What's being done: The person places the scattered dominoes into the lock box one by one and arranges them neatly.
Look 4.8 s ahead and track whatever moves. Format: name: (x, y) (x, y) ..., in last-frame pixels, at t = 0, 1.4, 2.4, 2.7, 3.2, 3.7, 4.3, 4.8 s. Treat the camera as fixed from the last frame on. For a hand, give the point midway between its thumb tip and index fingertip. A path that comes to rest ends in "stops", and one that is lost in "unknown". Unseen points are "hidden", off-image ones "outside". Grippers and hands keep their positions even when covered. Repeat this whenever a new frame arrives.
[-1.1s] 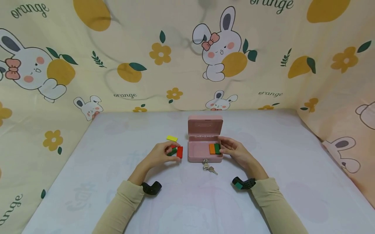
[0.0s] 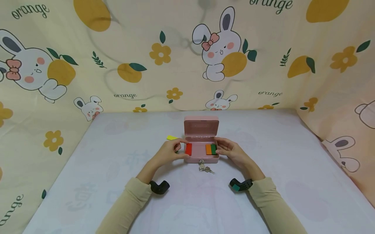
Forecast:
red domino: (189, 150) (199, 148) (202, 149) stops
left hand: (193, 150) (203, 149) (207, 150) stops

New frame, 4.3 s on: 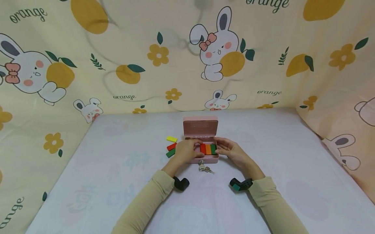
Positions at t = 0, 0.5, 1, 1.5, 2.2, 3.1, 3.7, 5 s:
left hand: (207, 149) (207, 149) (207, 149) (207, 150) (208, 149) (200, 148) (193, 148) (179, 153)

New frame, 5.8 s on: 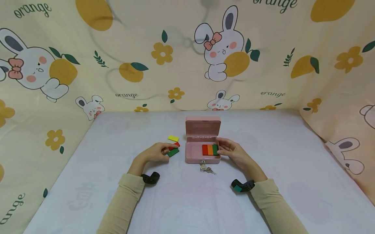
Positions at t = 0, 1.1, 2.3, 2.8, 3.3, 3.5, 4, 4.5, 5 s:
green domino: (173, 153) (177, 156) (178, 154) (182, 151) (184, 147) (185, 146) (189, 146) (193, 146) (197, 147)
left hand: (177, 154) (180, 157) (181, 154) (185, 151) (187, 148) (188, 147) (193, 147) (196, 147) (200, 148)

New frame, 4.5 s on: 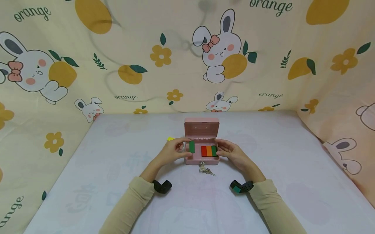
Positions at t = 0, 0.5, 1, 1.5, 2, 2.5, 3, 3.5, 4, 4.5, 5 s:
green domino: (192, 147) (196, 148) (197, 149) (198, 150) stops
left hand: (195, 148) (199, 149) (201, 150) stops

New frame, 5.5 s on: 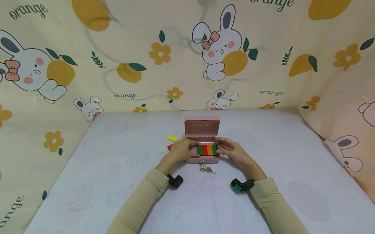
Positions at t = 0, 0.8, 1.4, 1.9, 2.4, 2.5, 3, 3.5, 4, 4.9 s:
left hand: (203, 150) (202, 148) (200, 148) (194, 147) (188, 146) (187, 145) (181, 145) (176, 144) (177, 147) (176, 150)

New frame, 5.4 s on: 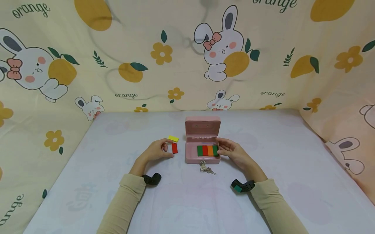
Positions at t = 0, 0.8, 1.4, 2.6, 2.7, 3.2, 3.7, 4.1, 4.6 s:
red domino: (175, 148) (175, 148) (174, 147) (183, 144) (184, 144) (189, 145) (190, 145) (192, 146) (193, 147)
left hand: (177, 149) (177, 149) (177, 148) (185, 145) (186, 145) (191, 146) (193, 146) (195, 147) (197, 147)

